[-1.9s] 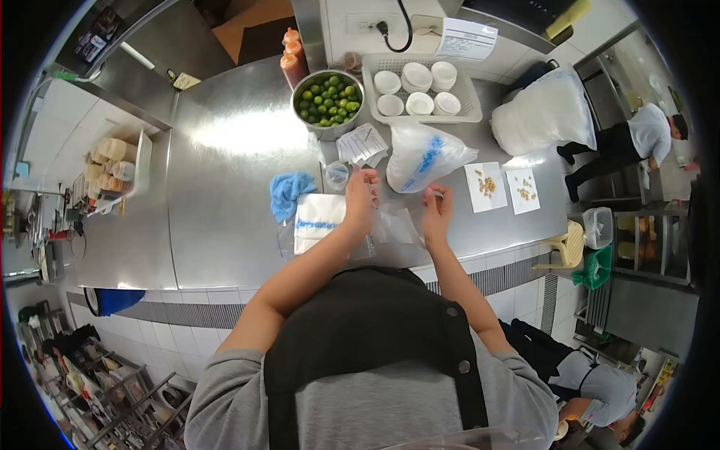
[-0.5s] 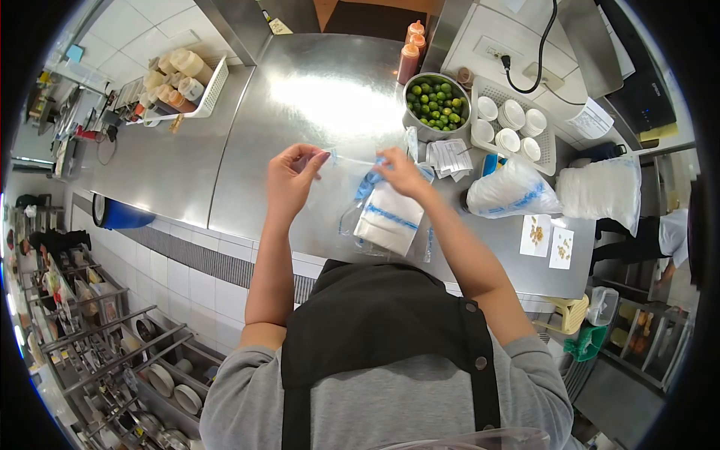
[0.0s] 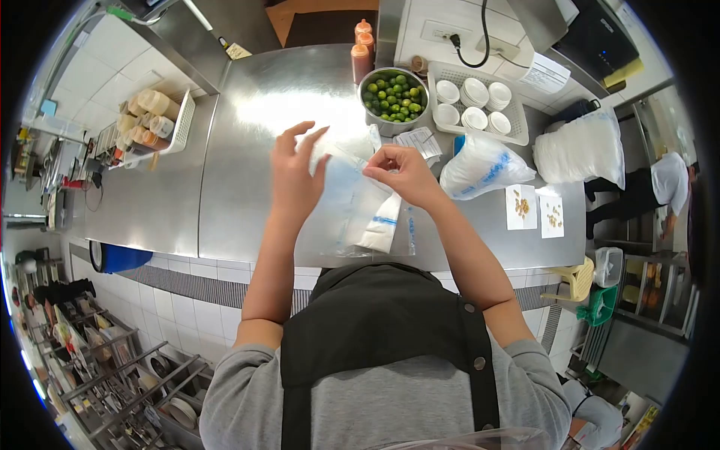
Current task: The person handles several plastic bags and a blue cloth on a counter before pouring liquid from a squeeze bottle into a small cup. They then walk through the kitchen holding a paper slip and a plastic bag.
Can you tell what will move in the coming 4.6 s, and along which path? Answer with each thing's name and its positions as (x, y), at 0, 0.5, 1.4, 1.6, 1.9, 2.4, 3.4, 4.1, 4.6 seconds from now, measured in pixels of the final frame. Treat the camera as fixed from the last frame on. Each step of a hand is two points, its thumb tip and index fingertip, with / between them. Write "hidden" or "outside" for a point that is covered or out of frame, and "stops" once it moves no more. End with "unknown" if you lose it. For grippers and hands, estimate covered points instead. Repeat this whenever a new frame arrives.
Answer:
clear plastic bag with blue print: (345, 202) (426, 214) (484, 202) (469, 162) (476, 164) (478, 166) hidden hidden hidden
clear plastic bag with blue print: hidden hidden hidden hidden hidden hidden hidden (357, 220) (369, 250)
left hand: (327, 157)/(330, 145) (425, 247)/(429, 246) (491, 145)/(487, 146) (487, 155)/(487, 150) (448, 160)/(449, 160) (437, 173)/(437, 178) (329, 188)/(324, 187) (375, 244)/(356, 212) (376, 236)/(363, 219)
right hand: (366, 175)/(370, 172) (437, 185)/(440, 184) (537, 175)/(536, 176) (511, 163)/(506, 162) (479, 178)/(476, 172) (479, 179)/(475, 176) (347, 187)/(350, 180) (375, 224)/(377, 221) (370, 229)/(375, 228)

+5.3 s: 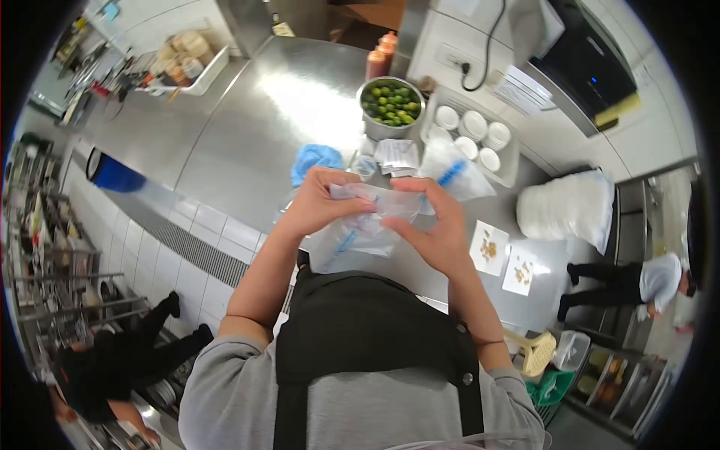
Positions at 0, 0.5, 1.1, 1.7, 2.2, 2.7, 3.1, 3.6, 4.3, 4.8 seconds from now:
clear plastic bag with blue print: (362, 220) (357, 215) (350, 197) (375, 214) (408, 230) (427, 193) (435, 177) (428, 178) hidden hidden
clear plastic bag with blue print: hidden hidden hidden hidden hidden hidden (397, 238) (397, 238) (357, 185) (366, 192)
left hand: (369, 206)/(366, 199) (349, 191)/(343, 190) (332, 161)/(342, 121) (375, 193)/(364, 196) (418, 185)/(415, 192) (450, 147)/(454, 149) (428, 176)/(434, 169) (422, 179)/(425, 172) (327, 148)/(365, 135) (364, 176)/(371, 158)
right hand: (391, 216)/(401, 181) (404, 203)/(409, 189) (394, 174)/(394, 180) (434, 183)/(434, 196) (453, 217)/(457, 223) (489, 181)/(487, 180) (452, 195)/(449, 195) (454, 199)/(453, 204) (383, 166)/(389, 162) (371, 168)/(367, 151)

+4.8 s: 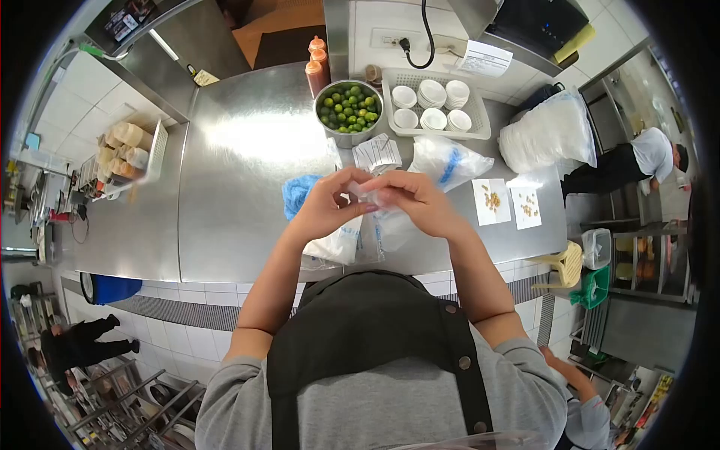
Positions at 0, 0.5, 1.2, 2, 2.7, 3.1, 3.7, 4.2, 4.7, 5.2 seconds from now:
clear plastic bag with blue print: (380, 218) (376, 198) (421, 209) (424, 193) (440, 169) hidden hidden hidden hidden hidden
clear plastic bag with blue print: hidden hidden hidden hidden hidden (340, 222) (349, 229) (354, 204) (358, 223) (397, 219)
left hand: (372, 204)/(370, 183) (379, 199)/(374, 176) (415, 240)/(424, 239) (431, 144)/(434, 146) (397, 166)/(393, 165) (299, 201)/(294, 194) (349, 243)/(342, 214) (344, 210)/(343, 175) (354, 208)/(348, 202) (299, 186)/(288, 195)
right hand: (378, 196)/(366, 182) (400, 200)/(408, 201) (437, 214)/(443, 211) (473, 155)/(469, 156) (443, 177)/(440, 179) (388, 230)/(390, 219) (366, 223)/(374, 220) (382, 238)/(391, 225) (385, 202)/(384, 201) (427, 187)/(424, 185)

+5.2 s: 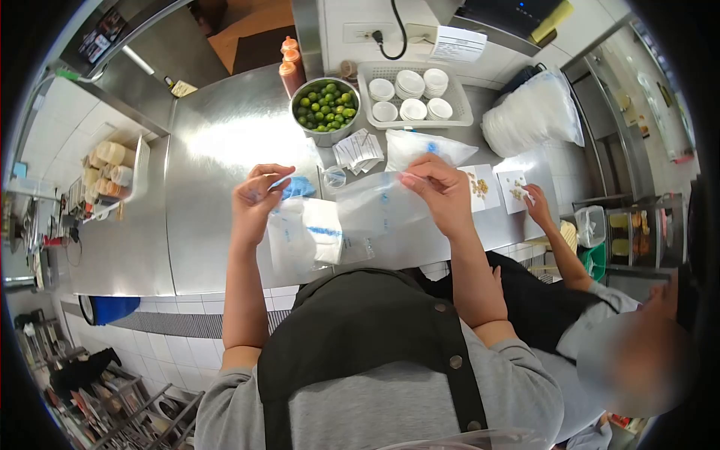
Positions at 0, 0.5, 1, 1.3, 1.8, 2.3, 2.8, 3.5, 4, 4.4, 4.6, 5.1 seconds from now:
clear plastic bag with blue print: (377, 216) (383, 236) (418, 241) (428, 251) (418, 239) (429, 194) (414, 169) (407, 167) (419, 164) hidden hidden hidden
clear plastic bag with blue print: hidden hidden hidden hidden hidden hidden (418, 229) (418, 229) (388, 225) (377, 222) (379, 220) (411, 243)
left hand: (278, 190)/(268, 201) (376, 219)/(374, 199) (394, 214)/(391, 208) (395, 231)/(394, 223) (382, 213)/(383, 218) (407, 134)/(403, 136) (387, 171)/(385, 154) (381, 165)/(382, 160) (375, 188)/(381, 192) (359, 180)/(364, 182) (384, 200)/(381, 188) (393, 237)/(402, 226)
right hand: (406, 181)/(403, 178) (393, 204)/(402, 207) (417, 201)/(417, 198) (424, 207)/(429, 206) (435, 221)/(442, 219) (453, 139)/(456, 142) (422, 166)/(426, 154) (421, 169)/(417, 170) (385, 226)/(390, 213) (377, 228)/(381, 224) (385, 226)/(392, 223) (409, 219)/(412, 225)

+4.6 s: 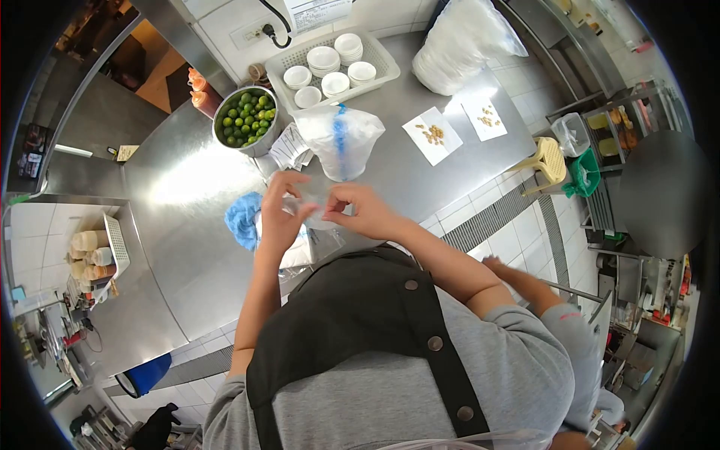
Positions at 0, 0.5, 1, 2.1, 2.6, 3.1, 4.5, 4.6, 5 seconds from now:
pack of folded plastic bags: (286, 244) (286, 244) (286, 244) (286, 244) (286, 244) (286, 244) (286, 244) (286, 244) (240, 267)
clear plastic bag with blue print: (315, 217) (354, 230) (370, 241) (355, 175) (342, 142) (347, 139) (360, 126) (360, 126) hidden
left hand: (314, 194)/(306, 184) (333, 230)/(336, 216) (366, 240)/(366, 238) (315, 137)/(317, 134) (323, 145)/(327, 141) (319, 144)/(321, 146) (330, 181)/(313, 163) (299, 189)/(285, 175) (245, 222)/(241, 211)
right hand: (325, 219)/(333, 212) (344, 206)/(350, 209) (358, 212)/(368, 209) (381, 128)/(379, 131) (361, 139)/(356, 135) (359, 141)/(353, 143) (369, 162)/(371, 149) (372, 166)/(375, 155) (306, 215)/(299, 197)

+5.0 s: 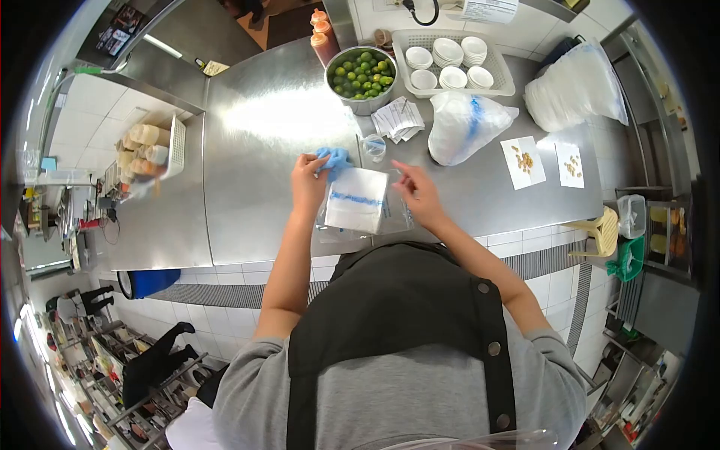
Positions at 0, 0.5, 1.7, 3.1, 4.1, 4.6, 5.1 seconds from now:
pack of folded plastic bags: (356, 200) (353, 201) (396, 212) stops
clear plastic bag with blue print: hidden hidden (405, 203) (463, 194) (467, 199) (468, 156) (457, 132)
left hand: (329, 170)/(329, 157) (314, 162)/(307, 160) (385, 183)/(371, 187) (451, 217)/(468, 219) (457, 161)/(461, 163) (448, 101)/(451, 103) (436, 132)/(432, 121)
right hand: (396, 185)/(397, 167) (358, 194)/(359, 171) (426, 185)/(428, 183) (475, 154)/(478, 151) (518, 157)/(521, 158) (490, 110)/(490, 112) (462, 137)/(463, 128)

